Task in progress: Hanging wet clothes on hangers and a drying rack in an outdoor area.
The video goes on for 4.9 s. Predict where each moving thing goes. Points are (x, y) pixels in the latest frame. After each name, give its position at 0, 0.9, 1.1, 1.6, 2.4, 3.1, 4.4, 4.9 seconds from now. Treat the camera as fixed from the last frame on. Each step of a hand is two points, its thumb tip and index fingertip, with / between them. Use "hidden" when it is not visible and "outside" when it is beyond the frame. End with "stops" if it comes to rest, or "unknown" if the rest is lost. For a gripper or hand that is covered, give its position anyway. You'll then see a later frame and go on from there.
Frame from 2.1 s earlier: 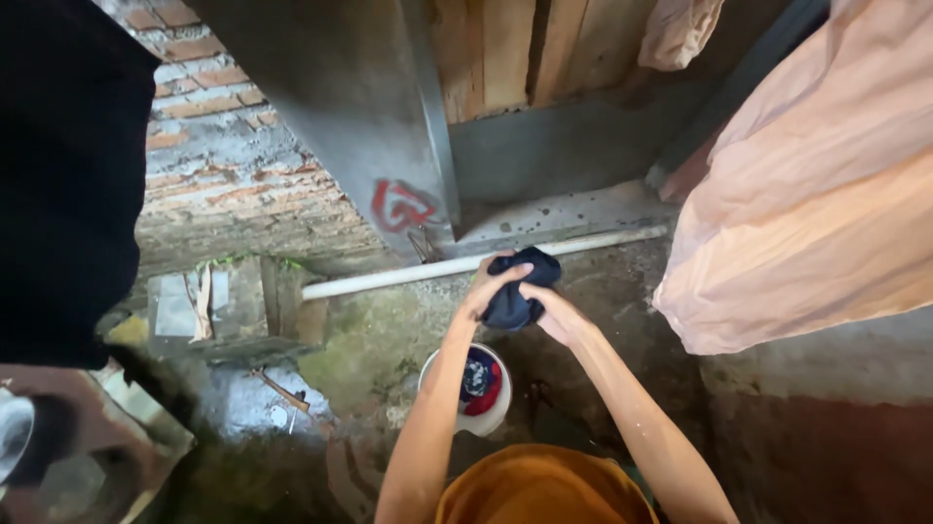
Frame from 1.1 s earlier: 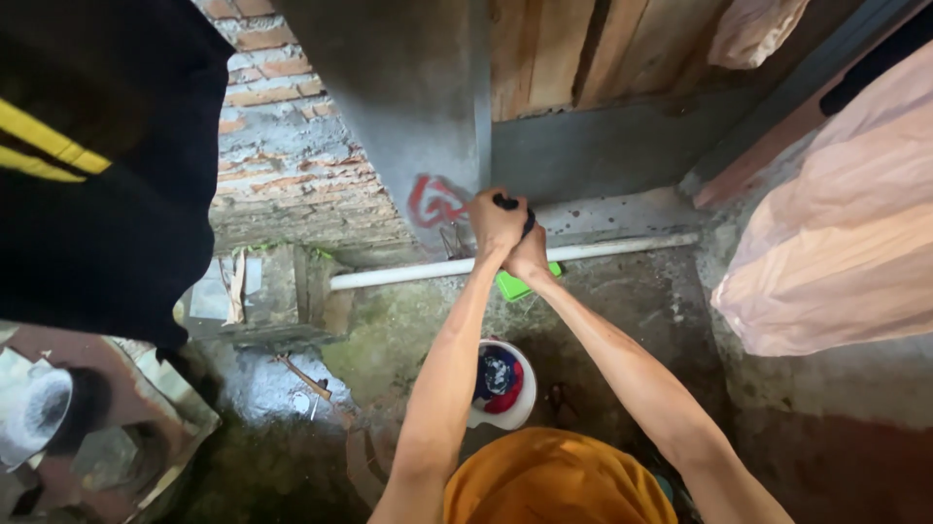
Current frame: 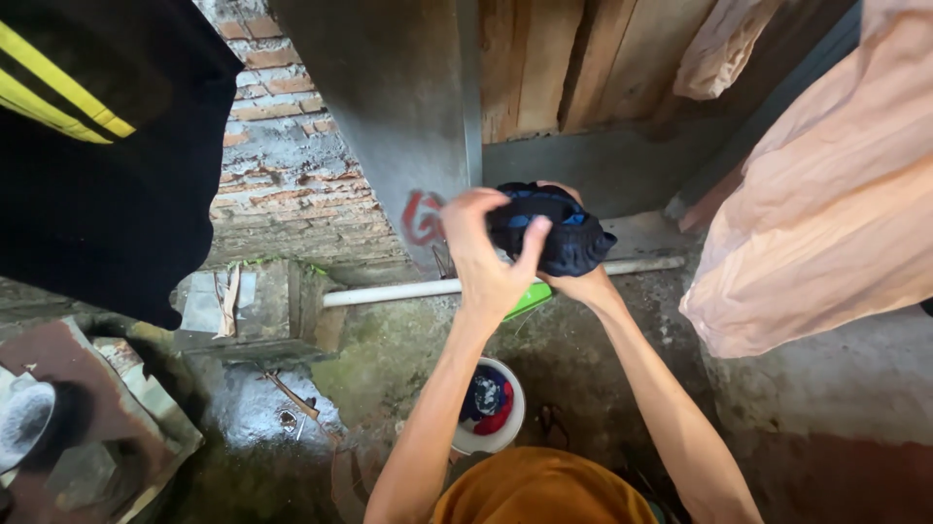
black shorts with blue stripes: (551, 230) (521, 238) (521, 247) (551, 283) (525, 269) (589, 289) (611, 290) (619, 298)
left hand: (541, 221)/(501, 199) (510, 164)/(525, 154) (501, 164)/(519, 162) (495, 169)/(512, 170) (521, 247)/(536, 219) (532, 332)/(529, 292) (528, 325)/(537, 311) (542, 310)/(540, 294)
right hand: (518, 258)/(541, 193) (539, 229)/(557, 147) (539, 218)/(534, 197) (551, 259)/(529, 182) (559, 231)/(562, 184) (611, 202)/(557, 232) (664, 215)/(650, 206) (674, 234)/(627, 197)

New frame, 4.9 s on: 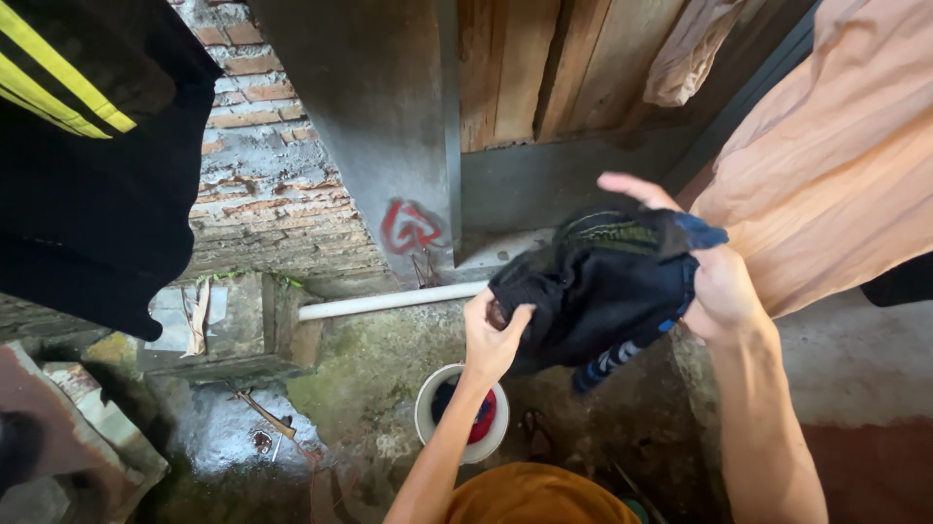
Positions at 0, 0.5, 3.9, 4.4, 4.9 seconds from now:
black shorts with blue stripes: (605, 291) (611, 301) (448, 279) (472, 267) (467, 299)
silver metal hanger: hidden hidden (667, 98) (543, 251) (504, 270)
left hand: (529, 307)/(527, 292) (527, 323)/(503, 316) (432, 225)/(443, 208) (480, 262)/(461, 199) (482, 270)/(474, 244)
right hand: (657, 225)/(611, 190) (688, 278)/(679, 249) outside/(921, 234) (654, 329)/(636, 309) (598, 306)/(576, 295)

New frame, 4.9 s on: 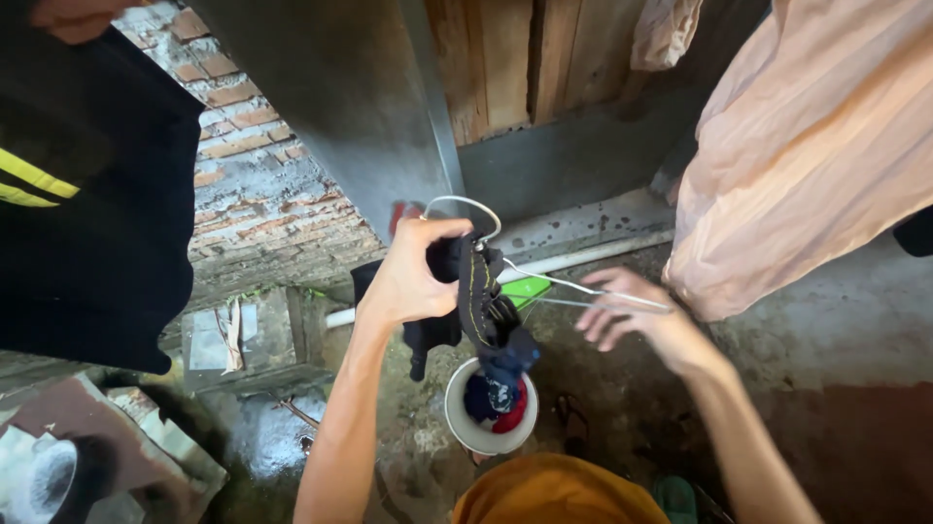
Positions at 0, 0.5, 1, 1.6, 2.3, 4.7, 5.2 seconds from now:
black shorts with blue stripes: (469, 303) (463, 304) (479, 301) (492, 296) (546, 292) outside outside
silver metal hanger: (503, 269) (481, 270) (470, 260) (463, 260) (510, 254) hidden hidden
left hand: (481, 272)/(471, 246) (462, 267)/(457, 234) (436, 273)/(419, 271) (447, 282)/(450, 243) (454, 277)/(440, 267) unknown
right hand: (607, 293)/(586, 282) (539, 296)/(531, 294) (600, 241)/(591, 234) (567, 277)/(565, 259) (638, 255)/(647, 244) unknown

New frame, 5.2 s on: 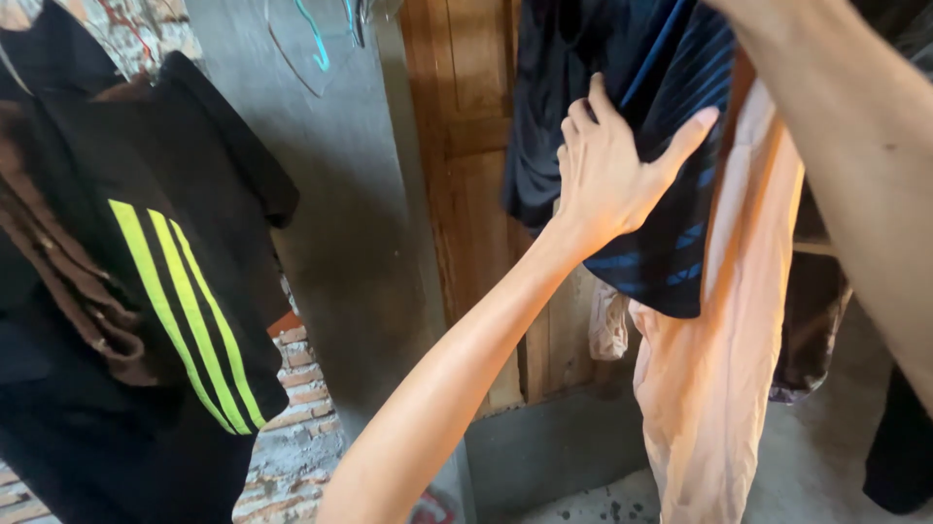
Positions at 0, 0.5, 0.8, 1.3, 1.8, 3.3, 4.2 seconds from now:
black shorts with blue stripes: (634, 138) (617, 207) (617, 207) hidden hidden hidden hidden
left hand: (710, 124)/(589, 77) (614, 240)/(521, 196) (556, 315)/(494, 283) (491, 477)/(451, 474) outside outside outside

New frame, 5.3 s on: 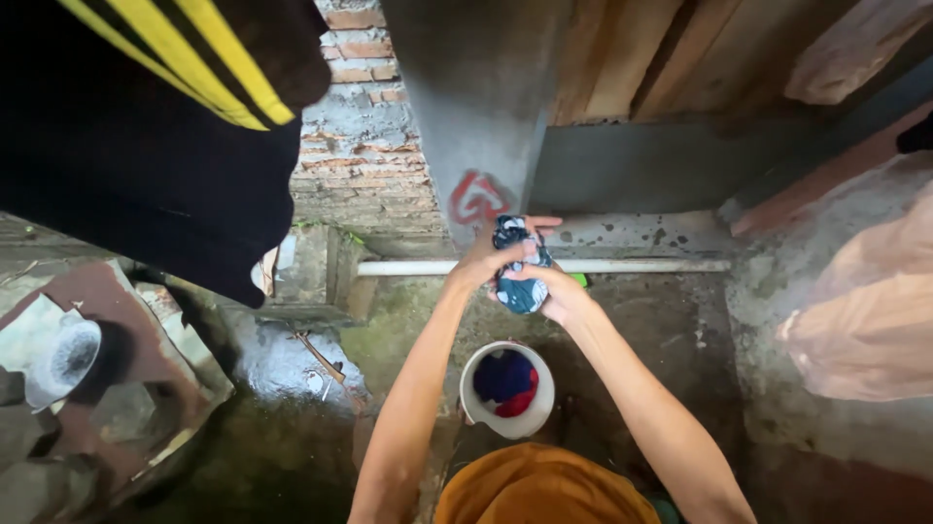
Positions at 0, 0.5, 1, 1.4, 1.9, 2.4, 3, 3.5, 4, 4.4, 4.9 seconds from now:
teal floral garment: (518, 266) (486, 234) (473, 220) (477, 221) (477, 209) (503, 198) (554, 205) (579, 200) (584, 228) (601, 244) (625, 221)
left hand: (527, 235)/(536, 245) (490, 195)/(477, 173) (464, 185)/(464, 197) (488, 190)/(464, 190) (459, 174)/(467, 184) (480, 193)/(472, 182) (475, 207)/(483, 228) (585, 222)/(575, 198) (558, 181)/(576, 164) (545, 181)/(552, 183) (552, 249)/(521, 199)
right hand: (513, 276)/(506, 252) (468, 253)/(484, 221) (454, 233)/(487, 196) (461, 250)/(464, 240) (461, 228)/(493, 181) (494, 237)/(512, 171) (606, 195)/(589, 162) (609, 215)/(591, 176) (586, 227)/(590, 178) (650, 198)/(650, 208) (729, 147)/(724, 146)

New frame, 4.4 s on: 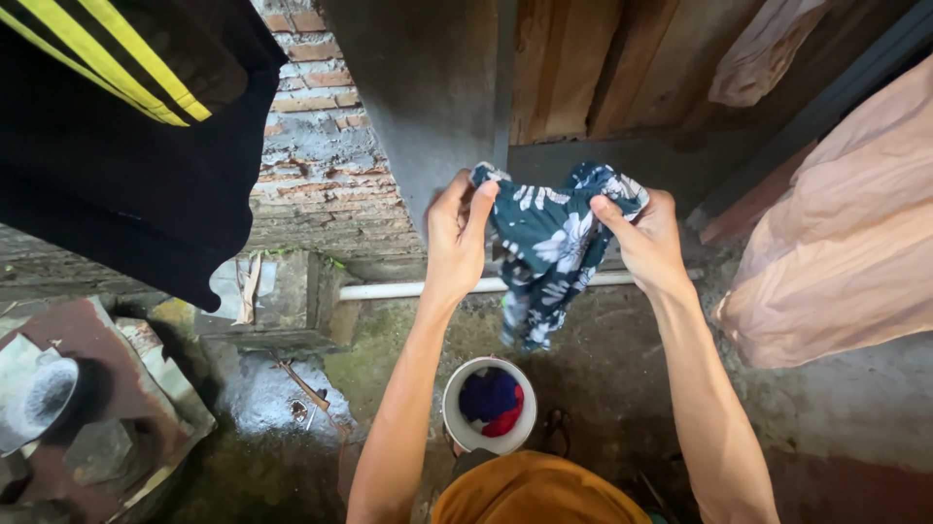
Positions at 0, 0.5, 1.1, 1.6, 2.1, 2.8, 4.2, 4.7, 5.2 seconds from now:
teal floral garment: (551, 245) (570, 222) (611, 223) (563, 264) (547, 287) (544, 289) (569, 317) (564, 335) (577, 300)
left hand: (493, 187)/(500, 190) (508, 252)/(476, 207) (573, 285)/(574, 232) (550, 288)/(557, 272) (528, 255)/(554, 243) (470, 225)/(474, 214) (490, 259)/(509, 265) (498, 301)/(531, 301) (519, 306)/(541, 284)
right hand: (593, 201)/(594, 211) (651, 150)/(649, 150) (625, 166)/(641, 144) (642, 198)/(655, 100) (591, 255)/(586, 229) (606, 300)/(600, 290) (616, 327)/(589, 240) (578, 269)/(611, 289) (592, 224)/(602, 257)

